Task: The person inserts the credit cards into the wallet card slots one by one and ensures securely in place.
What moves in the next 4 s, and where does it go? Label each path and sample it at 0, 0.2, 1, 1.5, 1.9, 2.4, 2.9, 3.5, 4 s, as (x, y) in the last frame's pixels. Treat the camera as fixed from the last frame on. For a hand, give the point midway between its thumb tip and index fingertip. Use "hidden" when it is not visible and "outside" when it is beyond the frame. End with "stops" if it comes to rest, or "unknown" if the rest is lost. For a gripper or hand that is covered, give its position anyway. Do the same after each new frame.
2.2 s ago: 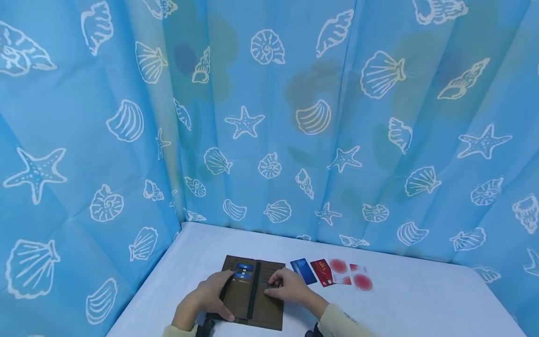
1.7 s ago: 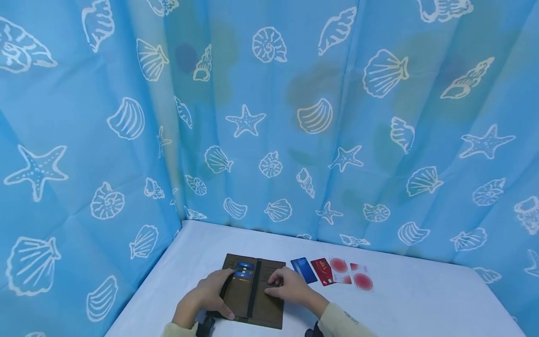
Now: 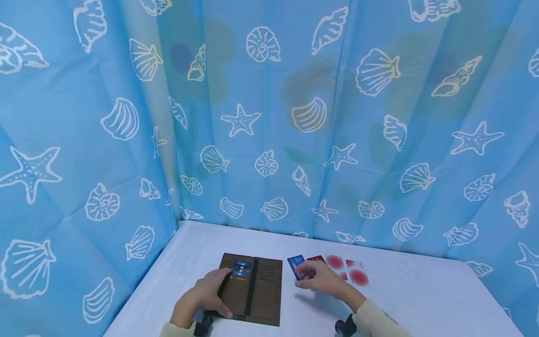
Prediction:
right hand: (297, 273) (301, 273) (316, 267) (311, 260) (303, 253) (299, 256) stops

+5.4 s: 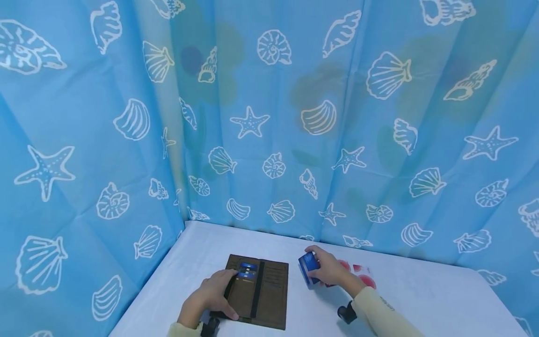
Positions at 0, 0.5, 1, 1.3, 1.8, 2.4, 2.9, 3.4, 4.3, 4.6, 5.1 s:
blue credit card: (311, 269) (311, 262) (306, 261) (302, 259) (299, 256) (289, 259) (282, 263) (277, 268) stops
right hand: (309, 258) (310, 251) (305, 249) (302, 247) (300, 244) (292, 246) (286, 250) (282, 255) (282, 257) (282, 258) (279, 255)

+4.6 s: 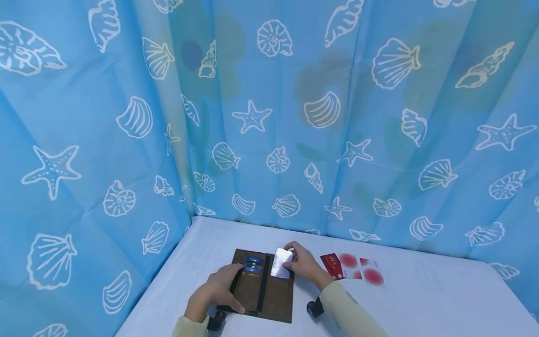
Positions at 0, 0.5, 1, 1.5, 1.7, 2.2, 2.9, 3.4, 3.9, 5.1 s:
blue credit card: (281, 263) (280, 262) (280, 265) (279, 270) (280, 271) (280, 273) stops
right hand: (287, 253) (285, 250) (285, 254) (284, 260) (284, 263) (284, 267) stops

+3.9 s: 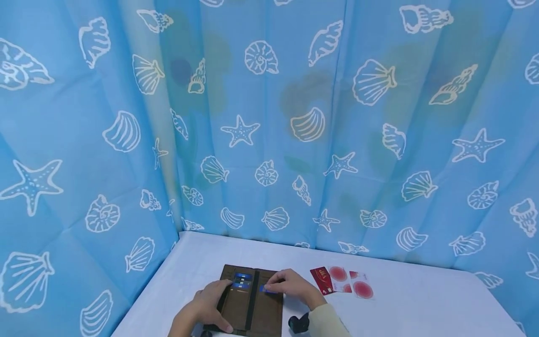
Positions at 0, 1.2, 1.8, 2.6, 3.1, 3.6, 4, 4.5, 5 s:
right hand: (270, 280) (271, 282) (272, 286) (274, 288) (305, 274) (337, 265) (354, 268) (363, 270) (359, 269)

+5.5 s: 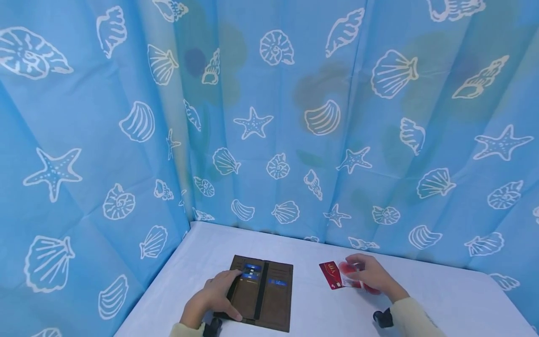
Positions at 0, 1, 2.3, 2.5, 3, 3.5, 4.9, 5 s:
dark red VIP card: (332, 274) (333, 275) (324, 285) (325, 286) (325, 285) (323, 282) (313, 267) (314, 266)
right hand: (346, 264) (330, 267) (322, 278) (324, 278) (323, 277) (319, 273) (314, 252) (314, 251)

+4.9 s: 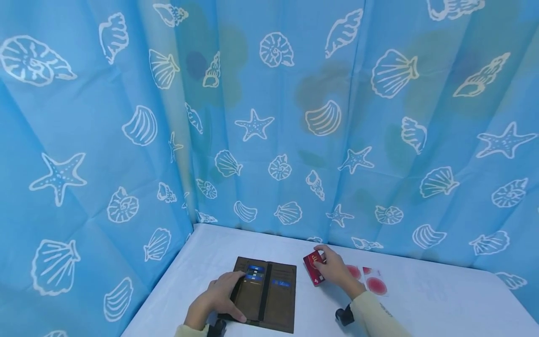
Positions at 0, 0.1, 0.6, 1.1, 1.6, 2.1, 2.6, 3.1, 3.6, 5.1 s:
dark red VIP card: (316, 268) (316, 267) (316, 259) (311, 257) (302, 258) (296, 261) (289, 263) (285, 268) stops
right hand: (317, 252) (317, 252) (320, 246) (318, 245) (310, 246) (303, 247) (296, 249) (292, 254) stops

